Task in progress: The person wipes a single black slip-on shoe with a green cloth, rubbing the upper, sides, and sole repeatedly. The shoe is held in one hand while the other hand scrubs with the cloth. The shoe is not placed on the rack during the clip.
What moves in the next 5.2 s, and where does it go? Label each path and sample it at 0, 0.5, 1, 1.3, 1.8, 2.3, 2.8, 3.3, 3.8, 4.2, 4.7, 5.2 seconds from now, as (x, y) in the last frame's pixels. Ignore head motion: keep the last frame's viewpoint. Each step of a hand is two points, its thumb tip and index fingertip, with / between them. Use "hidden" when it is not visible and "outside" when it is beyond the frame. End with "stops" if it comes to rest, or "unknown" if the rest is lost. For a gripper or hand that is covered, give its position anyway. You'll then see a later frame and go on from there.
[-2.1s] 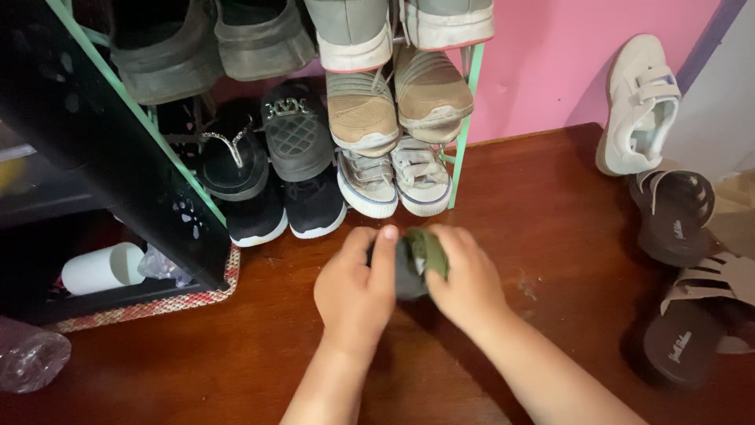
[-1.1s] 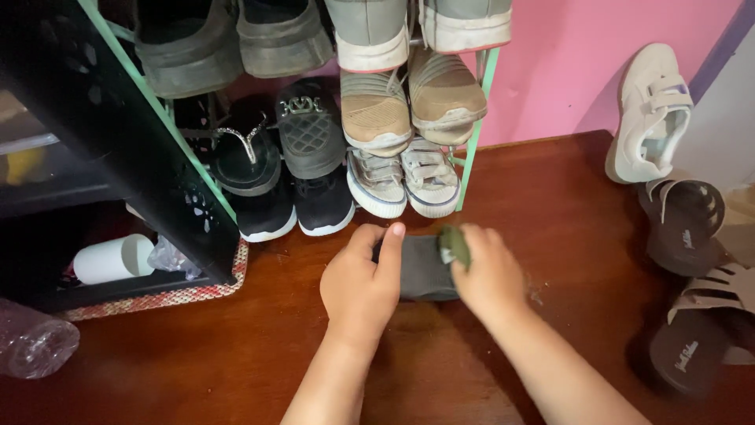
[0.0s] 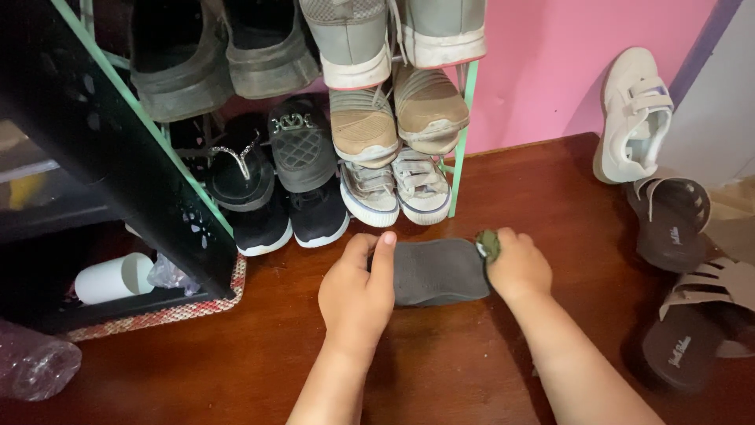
black slip-on shoe with chain buckle: (432, 272) (440, 258) (432, 270) (434, 274) (415, 271) (439, 273) (404, 283) (442, 278) (448, 282) (417, 301) (435, 281) (429, 290)
olive green cloth: (487, 246) (422, 285) (485, 244) (494, 229) (450, 266) (511, 257) (434, 280) (509, 258) (506, 250) (448, 286) (490, 257) (501, 259)
left hand: (385, 233)/(388, 248) (379, 244)/(406, 240) (402, 242)/(397, 248) (420, 277)/(393, 235) (421, 289)/(412, 250) (417, 278)/(395, 244) (413, 308)/(410, 266) (415, 306)/(402, 273) (421, 318)/(414, 275) (428, 327)/(420, 290) (416, 313)/(407, 275) (390, 328)/(375, 293)
right hand: (494, 262)/(498, 242) (424, 299)/(405, 252) (487, 252)/(488, 246) (499, 244)/(494, 214) (456, 279)/(449, 235) (510, 266)/(509, 265) (441, 293)/(431, 256) (504, 247)/(498, 233) (508, 256)/(500, 250) (454, 304)/(438, 264) (485, 248)/(478, 236) (501, 259)/(500, 260)

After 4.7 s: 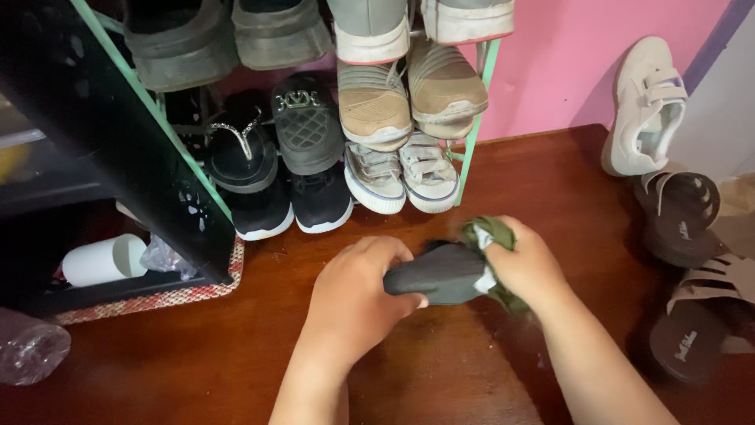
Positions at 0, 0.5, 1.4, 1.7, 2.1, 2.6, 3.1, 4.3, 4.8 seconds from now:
black slip-on shoe with chain buckle: (439, 274) (431, 283) (437, 272) (438, 267) (433, 271) (424, 257) (400, 256) (413, 279) (413, 254)
olive green cloth: (491, 250) (500, 252) (504, 248) (513, 240) (502, 241) (466, 273) (546, 235) (460, 253) (493, 237)
left hand: (418, 306)/(410, 267) (391, 321)/(375, 285) (411, 251)/(405, 268) (410, 246)/(402, 255) (429, 247)/(411, 233) (421, 245)/(421, 231) (454, 262)/(432, 220) (462, 297)/(473, 308) (445, 287)/(455, 285)
right hand: (487, 241)/(479, 229) (501, 252)/(499, 253) (499, 231)/(505, 219) (495, 236)/(509, 217) (486, 250)/(497, 220) (432, 294)/(436, 271) (541, 239)/(581, 214) (463, 266)/(453, 236) (492, 244)/(498, 219)

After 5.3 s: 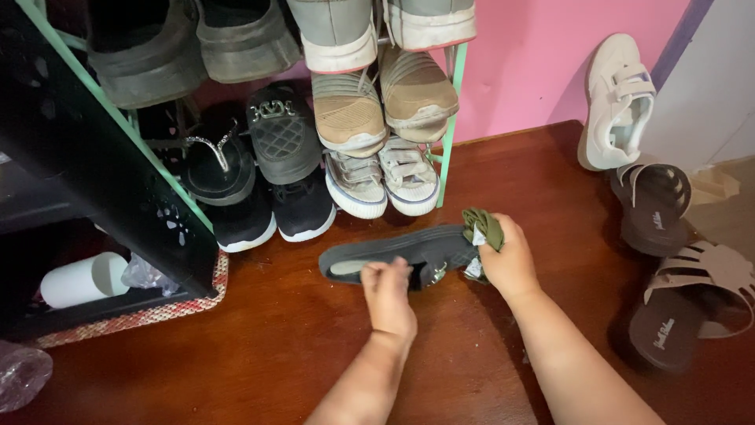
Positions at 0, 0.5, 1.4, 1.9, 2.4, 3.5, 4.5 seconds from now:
black slip-on shoe with chain buckle: (399, 254) (400, 239) (400, 244) (411, 258) (399, 287) (395, 292) (409, 301)
olive green cloth: (480, 234) (485, 230) (458, 246) (471, 252) (433, 275) (430, 271) (444, 299)
left hand: (401, 263)/(385, 271) (413, 243)/(402, 242) (413, 256)/(403, 259) (430, 291)/(418, 301) (410, 335)/(404, 315) (396, 341)/(400, 317) (416, 357)/(405, 338)
right hand: (483, 239)/(485, 218) (484, 239)/(492, 208) (463, 251)/(456, 234) (455, 272)/(471, 216) (441, 285)/(424, 261) (430, 281)/(422, 255) (432, 293)/(432, 277)

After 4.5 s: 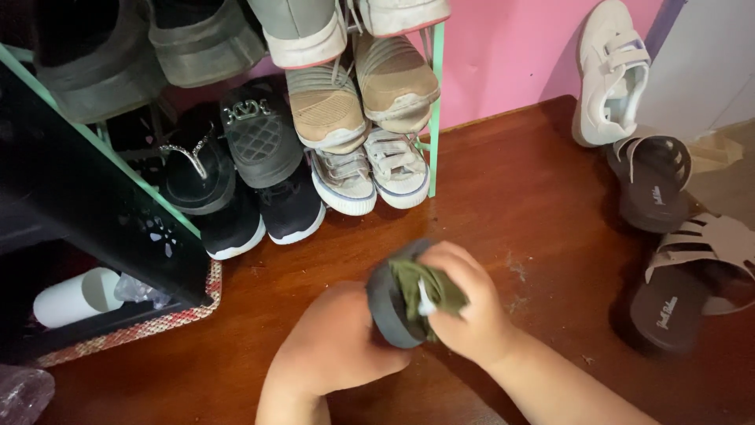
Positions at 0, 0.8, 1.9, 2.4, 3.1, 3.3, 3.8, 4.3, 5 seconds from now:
black slip-on shoe with chain buckle: (392, 297) (370, 294) (347, 271) (375, 260) (354, 263) (374, 264) (354, 264) (370, 269) (355, 268)
olive green cloth: (426, 293) (420, 298) (369, 265) (419, 240) (382, 253) (407, 233) (399, 251) (406, 233) (391, 259)
left hand: (402, 353)/(389, 336) (389, 327)/(383, 328) (324, 231)/(349, 265) (318, 224)/(336, 254) (326, 231)/(355, 265) (317, 230)/(336, 275) (308, 233)/(335, 257) (317, 242)/(338, 267) (333, 238)/(360, 263)
right hand: (415, 288)/(413, 271) (412, 301)/(411, 269) (372, 266)/(355, 230) (414, 242)/(426, 229) (386, 255)/(377, 224) (410, 243)/(411, 227) (402, 249)/(389, 223) (409, 240)/(406, 229) (399, 257)/(384, 220)

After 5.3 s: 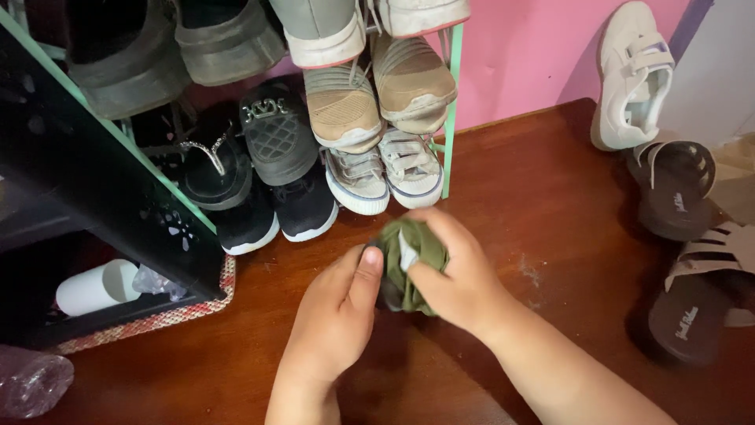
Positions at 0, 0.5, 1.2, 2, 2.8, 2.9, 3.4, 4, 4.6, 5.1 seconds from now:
black slip-on shoe with chain buckle: (385, 283) (385, 258) (412, 240) (403, 264) (361, 265) (473, 253) (387, 270) (401, 267) (397, 261) (407, 285)
olive green cloth: (409, 262) (409, 301) (408, 293) (454, 236) (399, 277) (391, 289) (427, 250) (470, 240) (442, 223) (454, 267)
left hand: (374, 252)/(380, 284) (346, 235)/(364, 266) (395, 306)/(402, 277) (381, 273)/(374, 255) (363, 295)/(380, 268) (369, 296)/(389, 261) (366, 288)/(362, 269) (369, 281)/(363, 266) (394, 268)/(386, 239) (422, 294)/(421, 282)
right hand: (419, 262)/(403, 223) (421, 306)/(402, 299) (405, 297)/(400, 261) (452, 232)/(460, 225) (389, 281)/(390, 255) (397, 288)/(383, 258) (424, 249)/(434, 238) (486, 239)/(475, 225) (443, 232)/(431, 213) (434, 271)/(436, 247)

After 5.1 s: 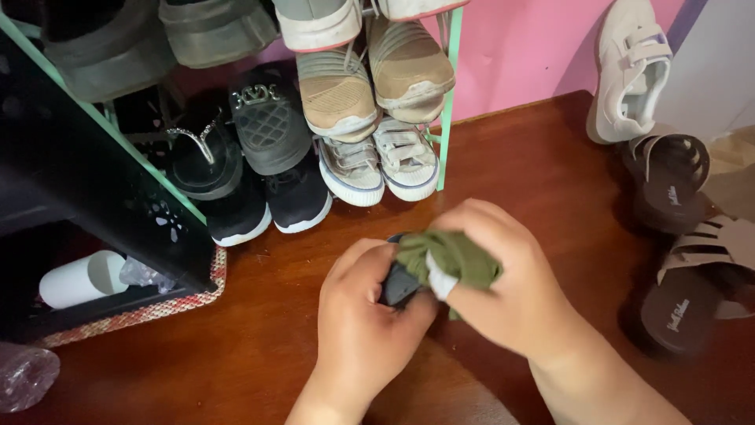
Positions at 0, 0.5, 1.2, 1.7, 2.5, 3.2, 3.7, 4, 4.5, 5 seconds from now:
black slip-on shoe with chain buckle: (401, 281) (430, 259) (430, 208) (399, 219) (367, 228) (377, 228) (383, 246) (378, 246) (380, 234) (377, 250)
olive green cloth: (448, 262) (486, 230) (429, 266) (397, 284) (408, 279) (412, 259) (429, 249) (425, 225) (415, 243) (429, 253)
left hand: (416, 289)/(415, 277) (444, 286)/(441, 242) (424, 272)/(430, 223) (359, 268)/(384, 212) (345, 218)/(334, 191) (376, 250)/(370, 217) (359, 230)/(340, 215) (364, 235)/(350, 213) (383, 250)/(372, 222) (351, 231)/(331, 234)
right hand: (429, 266)/(430, 242) (469, 229)/(479, 207) (412, 256)/(418, 245) (384, 267)/(413, 266) (389, 280)/(401, 275) (402, 266)/(395, 231) (427, 242)/(435, 239) (427, 221)/(426, 194) (408, 242)/(411, 220) (450, 257)/(440, 243)

